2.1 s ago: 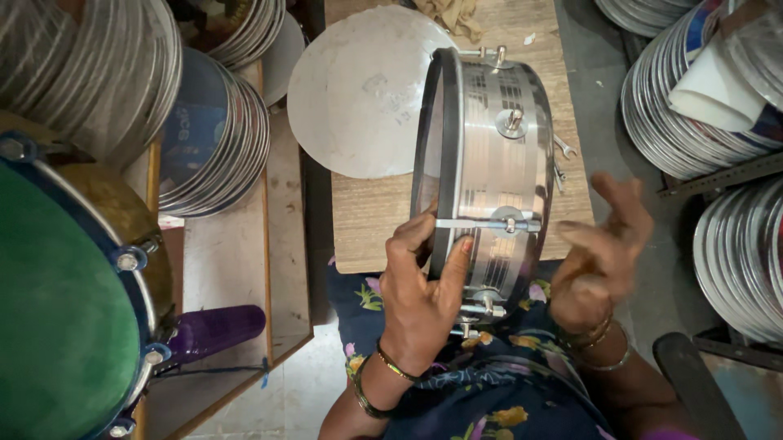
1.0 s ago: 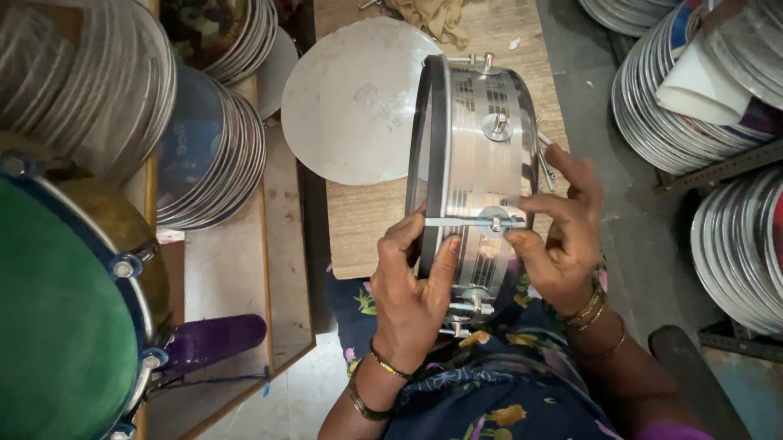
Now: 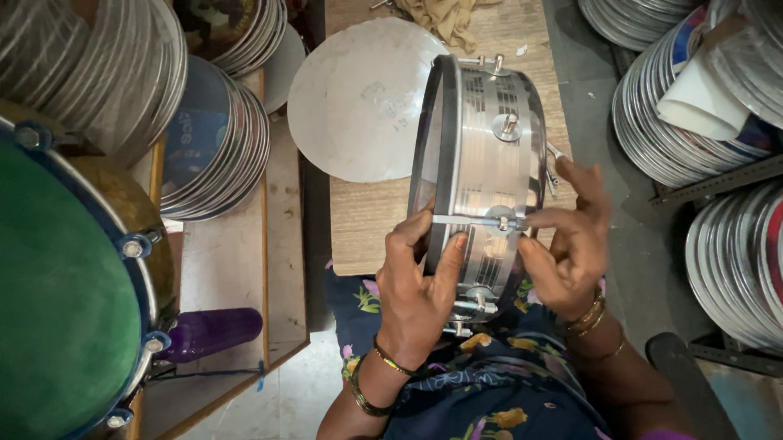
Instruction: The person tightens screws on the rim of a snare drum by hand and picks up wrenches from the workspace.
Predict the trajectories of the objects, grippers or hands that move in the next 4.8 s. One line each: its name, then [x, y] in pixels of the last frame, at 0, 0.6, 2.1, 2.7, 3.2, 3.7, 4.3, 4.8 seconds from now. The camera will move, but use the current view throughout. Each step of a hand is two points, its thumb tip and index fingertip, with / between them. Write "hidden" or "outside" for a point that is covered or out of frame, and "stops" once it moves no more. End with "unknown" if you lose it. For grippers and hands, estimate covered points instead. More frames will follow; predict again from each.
right hand: [521, 234]/[525, 212] [554, 255]/[528, 212] [575, 285]/[530, 213] [517, 228]/[518, 213] [518, 240]/[524, 216] [518, 237]/[519, 214] [514, 235]/[517, 213] [508, 237]/[512, 220]

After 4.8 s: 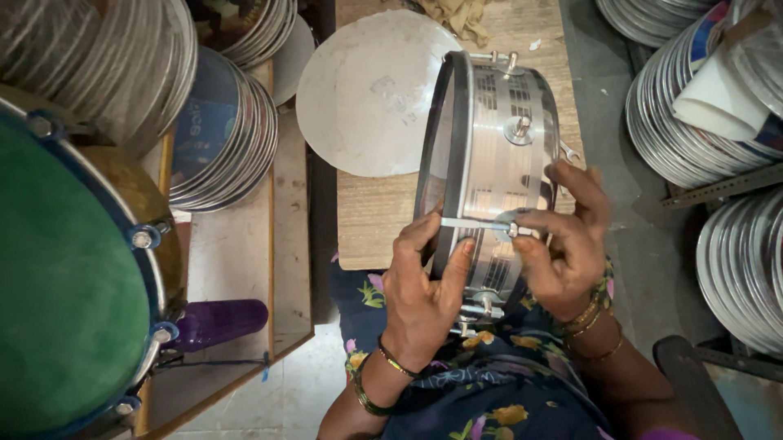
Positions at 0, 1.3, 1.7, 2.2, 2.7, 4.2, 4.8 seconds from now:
steel snare drum: [488, 183] [489, 185] [494, 178] [496, 178] [494, 180] [481, 169] [475, 166]
small metal tension nut: [526, 232] [522, 229] [527, 231] [529, 234] [527, 238] [508, 199] [502, 192]
left hand: [467, 244]/[434, 220] [467, 242]/[434, 216] [470, 247]/[434, 218] [473, 249]/[438, 222] [471, 251]/[436, 224] [451, 222]/[417, 193] [445, 219]/[411, 193]
right hand: [516, 236]/[520, 219] [513, 234]/[522, 218] [516, 237]/[526, 221] [517, 238]/[528, 226] [516, 237]/[523, 226] [480, 297]/[491, 282] [478, 291]/[490, 280]

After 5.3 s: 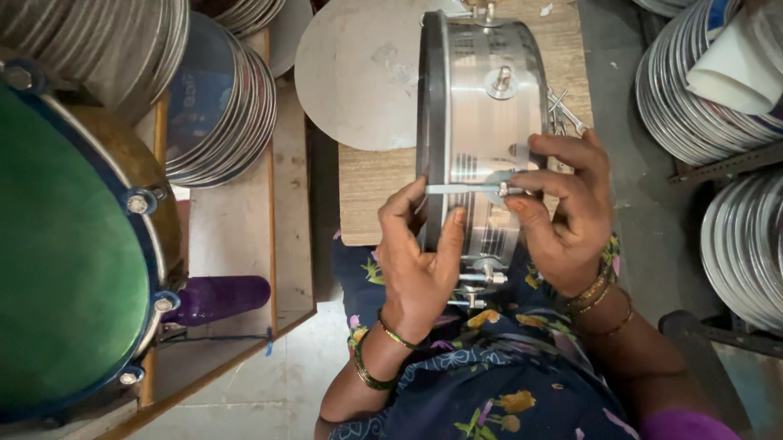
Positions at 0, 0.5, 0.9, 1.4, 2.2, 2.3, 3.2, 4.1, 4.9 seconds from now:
steel snare drum: [482, 149] [485, 151] [493, 155] [486, 182] [422, 204] [428, 204] [443, 162] [467, 148] [483, 159]
small metal tension nut: [515, 189] [520, 201] [520, 202] [481, 280] [409, 313] [415, 313] [479, 298] [495, 266] [507, 277]
left hand: [458, 212]/[422, 179] [461, 220]/[426, 187] [461, 220]/[429, 188] [449, 185]/[438, 141] [392, 216]/[375, 181] [393, 226]/[372, 192] [400, 235]/[371, 198] [430, 200]/[396, 160] [465, 200]/[436, 141]
right hand: [505, 199]/[519, 184] [514, 202]/[521, 191] [513, 206]/[520, 193] [490, 307]/[492, 276] [471, 186]/[453, 185] [469, 182]/[450, 181] [499, 164]/[489, 160] [531, 148]/[532, 140] [568, 120]/[574, 67]

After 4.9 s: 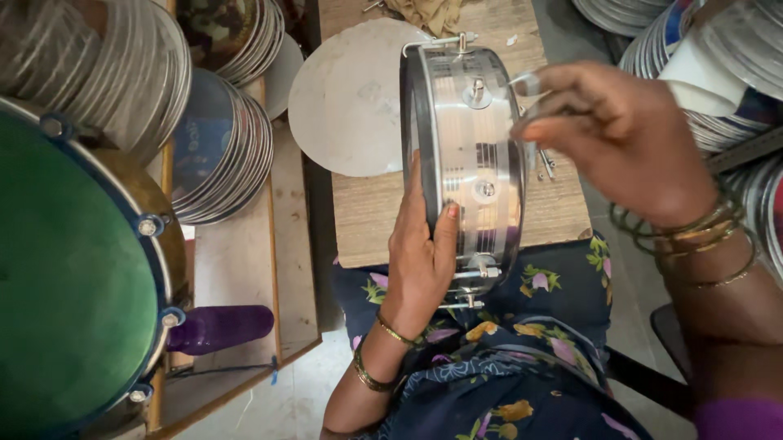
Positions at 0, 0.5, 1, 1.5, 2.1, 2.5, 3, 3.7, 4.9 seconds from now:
hooked metal tension rod: [524, 120] [469, 151] [419, 180] [440, 189] [441, 197] [442, 195] [453, 192] stops
small metal tension nut: hidden hidden hidden hidden hidden [553, 171] [551, 154] [508, 185] [505, 191]
left hand: [450, 206]/[420, 156] [448, 204]/[419, 160] [456, 206]/[415, 169] [448, 206]/[397, 161] [432, 215]/[381, 167] [433, 211]/[385, 166] [443, 209]/[399, 160] [441, 212]/[394, 168] [439, 217]/[394, 174]
right hand: [528, 128]/[528, 84] [444, 186]/[396, 154] [455, 197]/[410, 166] [456, 200]/[428, 164] [589, 145]/[595, 134] [552, 174]/[559, 169] [556, 163]/[556, 148] [506, 190]/[505, 175] [498, 208]/[506, 180]

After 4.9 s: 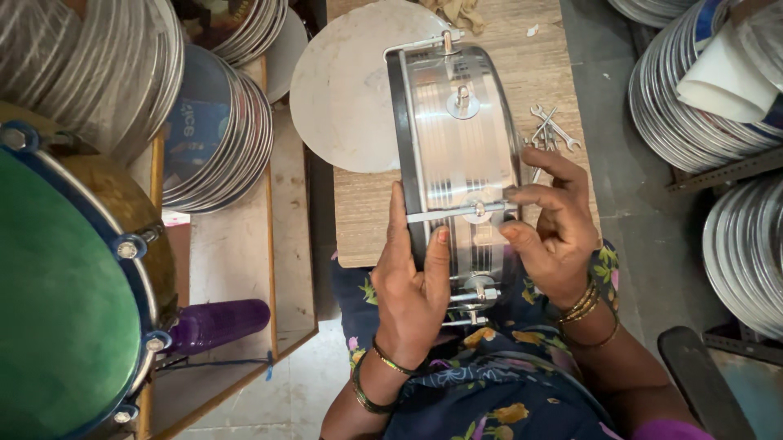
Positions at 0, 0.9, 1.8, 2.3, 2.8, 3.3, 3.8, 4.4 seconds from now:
hooked metal tension rod: [456, 213] [460, 214] [464, 205] [470, 202] [466, 202] [467, 202] [463, 208] [462, 207]
small metal tension nut: [511, 207] [517, 209] [514, 201] [526, 198] [560, 187] [527, 196] [520, 203] [518, 202]
left hand: [439, 232]/[393, 185] [442, 230]/[398, 181] [446, 222]/[401, 172] [455, 218]/[407, 168] [450, 219]/[403, 168] [453, 220]/[405, 170] [448, 224]/[403, 175] [446, 224]/[400, 176]
right hand: [503, 225]/[513, 193] [508, 224]/[520, 195] [517, 209]/[512, 187] [529, 209]/[533, 191] [560, 191]/[556, 171] [519, 206]/[527, 183] [519, 210]/[520, 188] [510, 210]/[517, 188]

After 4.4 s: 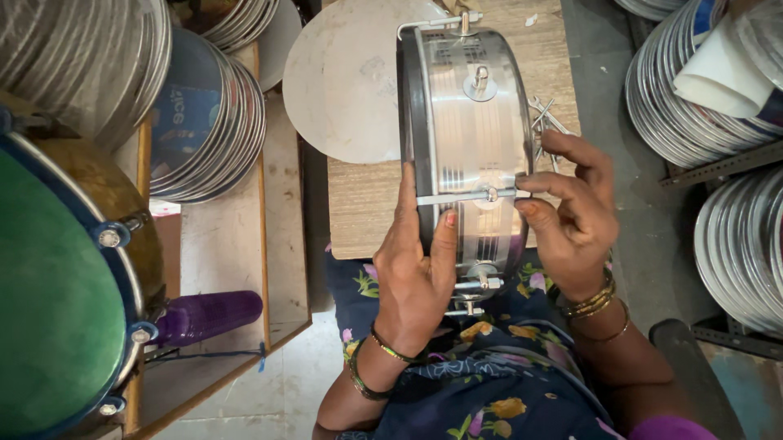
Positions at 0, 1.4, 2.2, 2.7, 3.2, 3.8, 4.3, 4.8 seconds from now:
small metal tension nut: [494, 284] [495, 289] [489, 290] [487, 296] [484, 297] stops
hooked metal tension rod: [466, 197] [474, 202] [471, 205] [473, 213] [472, 213] [468, 216] stops
small metal tension nut: [522, 193] [529, 201] [527, 207] [524, 216] [523, 216] [520, 220] stops
left hand: [449, 215]/[404, 164] [456, 218]/[413, 164] [452, 221]/[411, 165] [454, 227]/[414, 172] [450, 226]/[411, 170] [450, 229]/[411, 172] [447, 230]/[408, 177] [447, 232]/[411, 179]
right hand: [514, 201]/[522, 179] [522, 205]/[526, 187] [528, 223]/[522, 192] [541, 255]/[527, 202] [556, 257]/[524, 203] [507, 233]/[524, 206] [520, 237]/[525, 207] [537, 243]/[519, 210]

